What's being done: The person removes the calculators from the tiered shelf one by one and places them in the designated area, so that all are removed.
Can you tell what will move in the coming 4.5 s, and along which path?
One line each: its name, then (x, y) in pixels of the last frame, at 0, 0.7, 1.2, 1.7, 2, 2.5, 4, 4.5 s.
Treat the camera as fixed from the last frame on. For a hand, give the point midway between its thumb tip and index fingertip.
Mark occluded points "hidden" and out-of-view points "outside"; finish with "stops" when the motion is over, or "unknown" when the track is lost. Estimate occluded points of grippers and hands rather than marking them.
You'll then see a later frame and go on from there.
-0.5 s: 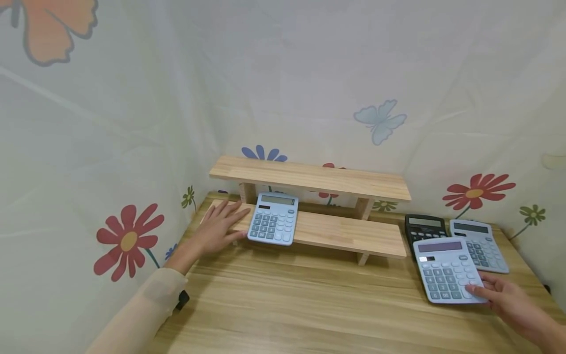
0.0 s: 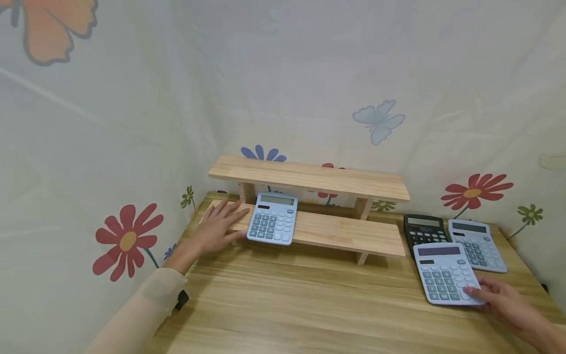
right hand: (453, 280) (454, 287) (453, 289) (440, 263) (397, 252) (330, 243) (279, 242) (285, 250)

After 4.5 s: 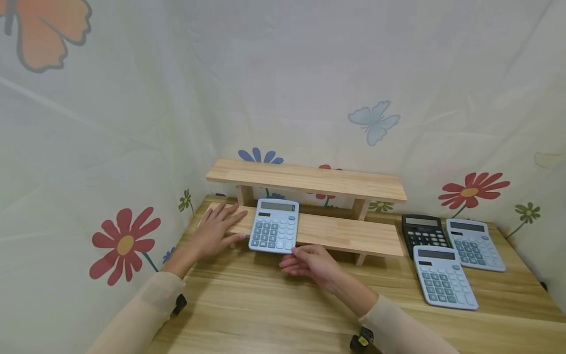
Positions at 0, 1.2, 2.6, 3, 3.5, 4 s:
light blue calculator: (275, 225) (279, 232) (282, 244) (280, 250) (313, 230) (357, 233)
right hand: (283, 252) (288, 245) (285, 250) (287, 252) (317, 236) (360, 236)

